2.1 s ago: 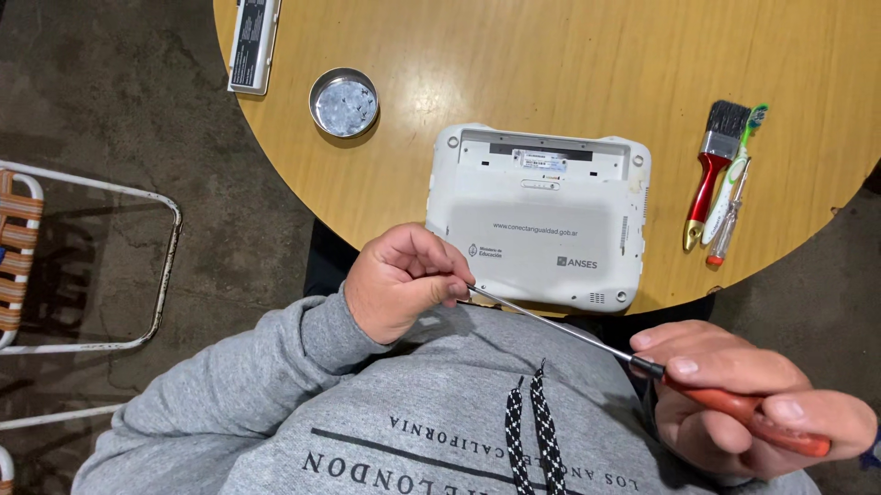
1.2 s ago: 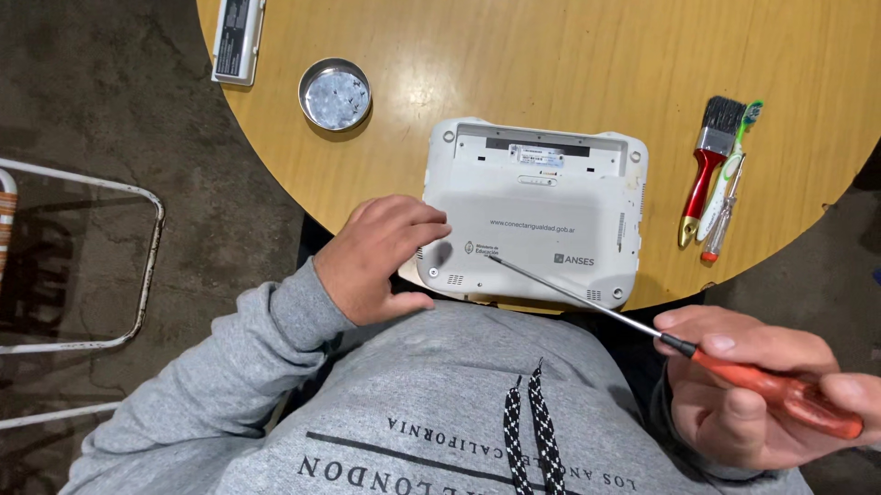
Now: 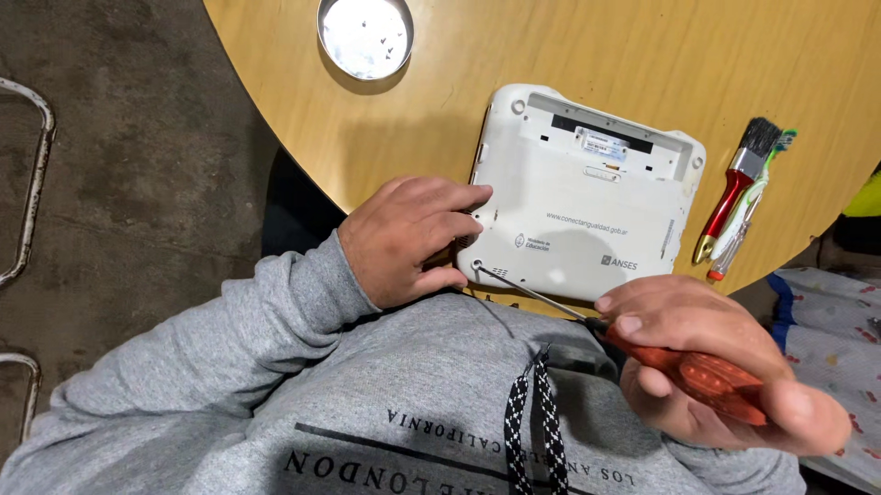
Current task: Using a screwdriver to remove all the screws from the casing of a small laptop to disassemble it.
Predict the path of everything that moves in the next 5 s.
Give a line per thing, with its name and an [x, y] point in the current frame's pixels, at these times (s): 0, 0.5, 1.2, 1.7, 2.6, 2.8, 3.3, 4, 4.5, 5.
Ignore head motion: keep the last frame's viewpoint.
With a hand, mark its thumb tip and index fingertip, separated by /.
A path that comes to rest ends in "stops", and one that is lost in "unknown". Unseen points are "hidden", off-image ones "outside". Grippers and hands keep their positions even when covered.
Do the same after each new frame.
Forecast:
long screwdriver with orange handle: [633, 344] [613, 338] [594, 299] [559, 298] [565, 300] [553, 322] [570, 332] [573, 312] [581, 303] [582, 314]
small white laptop: [581, 199] [579, 199] [584, 196] [596, 199] [638, 219] [638, 219] [638, 219] [638, 219] [638, 219] [613, 211]
left hand: [470, 281]/[472, 229] [470, 282]/[468, 232] [469, 283]/[468, 232] [483, 284]/[482, 241] [557, 310]/[558, 285] [534, 297]/[523, 308] [532, 304]/[526, 311] [555, 322]/[559, 301] [503, 277]/[523, 219] [477, 280]/[488, 220]
right hand: [658, 382]/[647, 336] [625, 376]/[674, 344] [608, 358]/[654, 309] [593, 360]/[586, 300] [538, 349]/[611, 317] [610, 379]/[588, 359] [611, 389]/[575, 368] [551, 377]/[606, 342] [561, 373]/[620, 321] [619, 356]/[624, 337]

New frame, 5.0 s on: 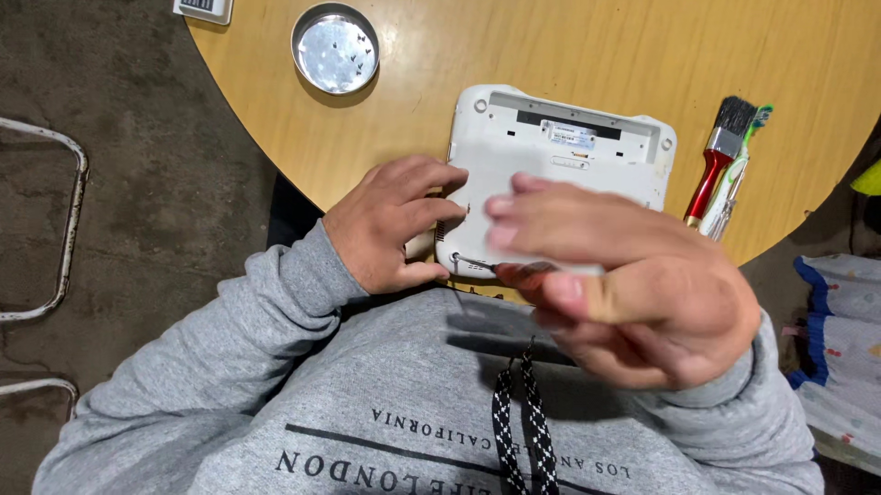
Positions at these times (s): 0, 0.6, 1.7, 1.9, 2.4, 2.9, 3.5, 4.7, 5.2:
long screwdriver with orange handle: [515, 275] [530, 272] [521, 277] [520, 273] [517, 276] [517, 279] [743, 341] [578, 248] [530, 256]
small white laptop: [557, 188] [556, 188] [554, 190] [554, 189] [553, 192] [555, 192] [558, 187] [565, 168] [567, 169]
tiny dark screw: [454, 256] [456, 257] [454, 259] [453, 259] [454, 258] [455, 259] [456, 257] [468, 233] [469, 231]
left hand: [458, 271]/[461, 213] [459, 274]/[460, 212] [451, 283]/[454, 176] [455, 282]/[457, 187] [456, 281]/[456, 208] [457, 280]/[455, 211] [462, 279]/[475, 205] [471, 265]/[484, 188] [469, 265]/[483, 185]
right hand: [554, 313]/[547, 290] [520, 311]/[586, 289] [522, 340]/[584, 283] [547, 297]/[570, 290] [515, 322]/[554, 294] [501, 320]/[547, 287] outside/[833, 322] [608, 284]/[666, 262] [562, 292]/[540, 266]

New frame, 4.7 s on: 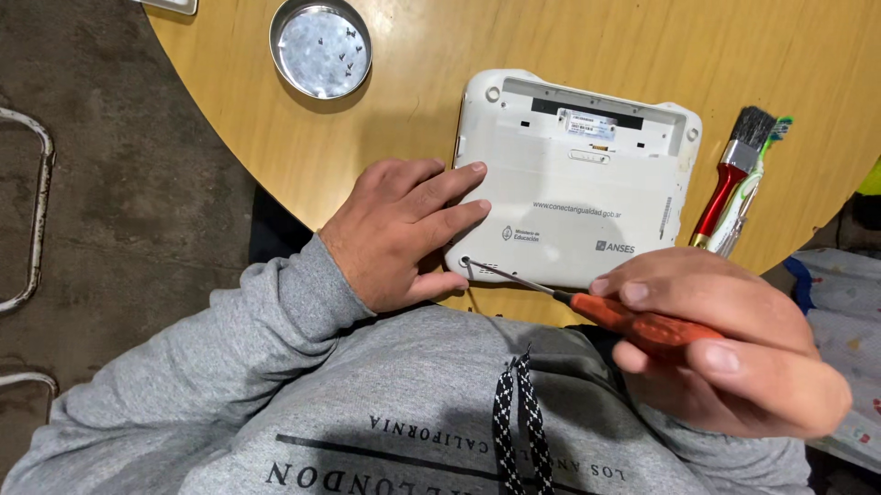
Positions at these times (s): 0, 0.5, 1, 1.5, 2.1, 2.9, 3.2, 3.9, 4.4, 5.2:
long screwdriver with orange handle: [595, 307] [542, 323] [520, 306] [540, 309] [535, 335] [546, 304] [624, 346] [650, 223] [617, 230] [613, 236]
left hand: [467, 285]/[483, 206] [464, 285]/[482, 203] [466, 278]/[481, 202] [463, 285]/[481, 205] [467, 285]/[483, 204] [460, 285]/[480, 205] [464, 284]/[479, 208] [450, 274]/[469, 206] [334, 79]/[340, 56] [309, 24]/[333, 51]
right hand: [625, 345]/[702, 344] [577, 368]/[554, 340] [541, 339]/[501, 299] [564, 341]/[542, 315] [555, 369]/[532, 364] [522, 318]/[569, 321] [656, 388]/[659, 360] [691, 259]/[717, 275] [669, 263]/[693, 275] [663, 266]/[689, 274]

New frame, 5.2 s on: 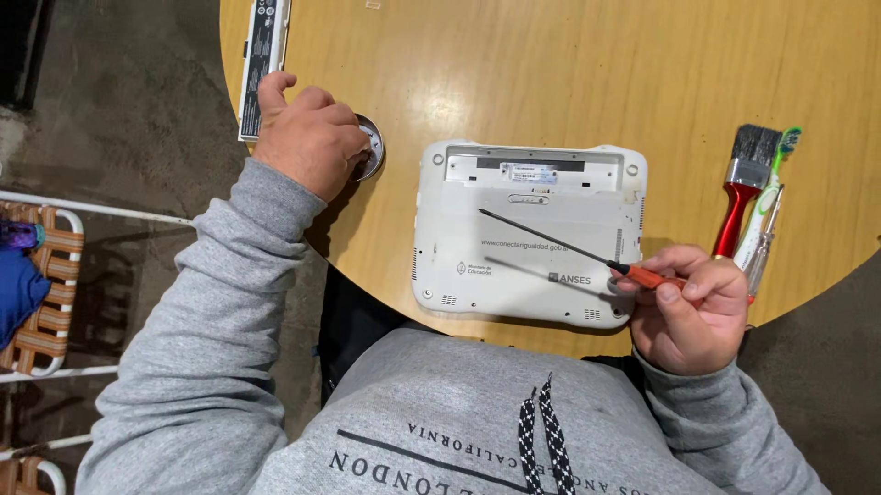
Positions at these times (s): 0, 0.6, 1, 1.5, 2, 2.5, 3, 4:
tiny dark screw: hidden [403, 207] [441, 208] [458, 212] [463, 213] [470, 218] [469, 218] [463, 218]
left hand: [335, 134]/[352, 147] [399, 203]/[385, 184] [434, 217]/[422, 194] [455, 213]/[443, 193] [458, 209]/[460, 187] [461, 212]/[471, 206] [459, 218]/[460, 211] [454, 220]/[437, 215]
right hand: [662, 287]/[691, 293] [659, 291]/[687, 299] [647, 302]/[674, 308] stops

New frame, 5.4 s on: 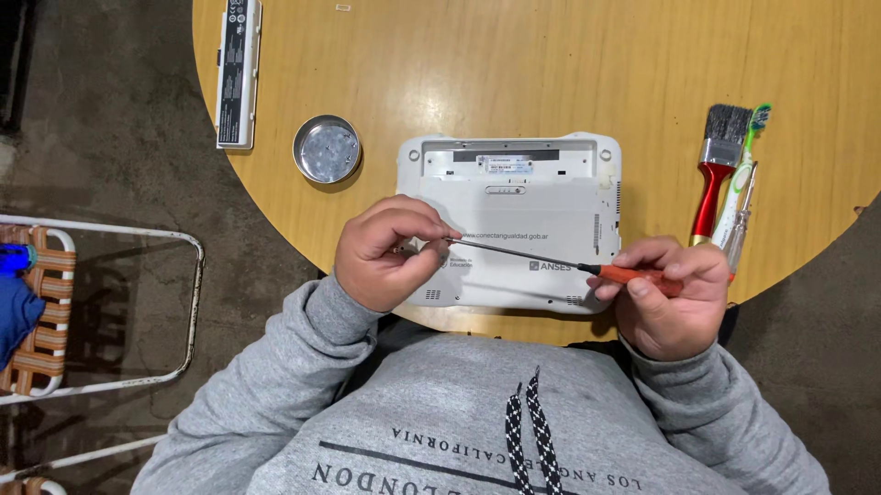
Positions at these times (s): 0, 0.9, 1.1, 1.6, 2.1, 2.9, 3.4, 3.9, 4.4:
long screwdriver with orange handle: [585, 268] [792, 357] [767, 373] [709, 358] [690, 355] [580, 331] [606, 349] [602, 321] [616, 327]
small white laptop: [508, 223] [495, 216] stops
tiny dark screw: [447, 239] [572, 297] [575, 312] [547, 297] [541, 296] [535, 293] hidden hidden hidden
left hand: [447, 239]/[438, 235] [446, 275]/[436, 255] [447, 274]/[438, 258] [445, 269]/[438, 259] [444, 268]/[437, 259] [443, 270]/[437, 259] [564, 382]/[580, 299] [574, 312]/[612, 301] [585, 316]/[602, 314]
right hand: [635, 282]/[675, 275] outside [871, 441]/outside [785, 422]/[878, 395] [719, 397]/[796, 369] [674, 438]/[616, 361] [591, 423]/[633, 363] [594, 367]/[615, 334] [601, 379]/[641, 341]

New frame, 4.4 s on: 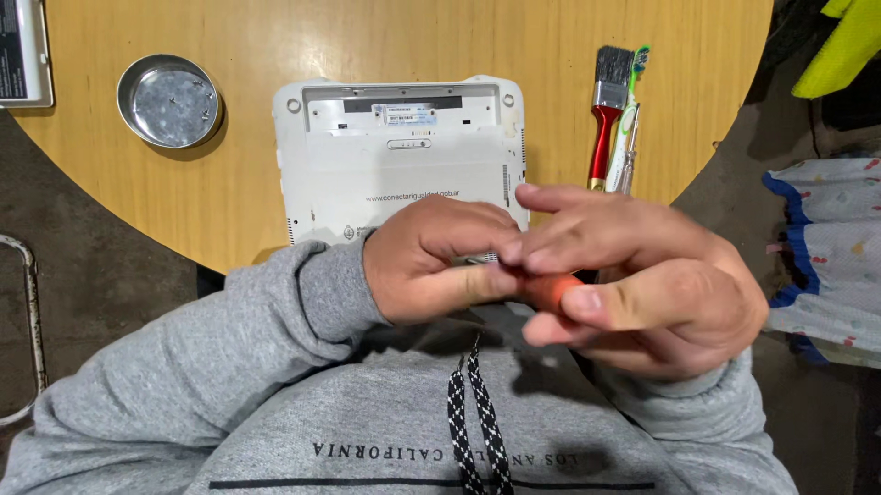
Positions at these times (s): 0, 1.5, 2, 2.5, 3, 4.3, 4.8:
long screwdriver with orange handle: [545, 290] [552, 295] [557, 289] [536, 293] [555, 277] [539, 312] [555, 303]
left hand: [514, 282]/[527, 276] [514, 289]/[533, 289] [515, 276]/[540, 280] [511, 294]/[532, 298] [521, 283]/[525, 277] [338, 237]/[326, 211] [338, 238]/[326, 212]
right hand: [536, 345]/[576, 305] [570, 349]/[575, 313] [561, 324]/[578, 307] [578, 332]/[579, 303] [578, 325]/[583, 294] [537, 344]/[562, 334] [605, 342]/[550, 291]

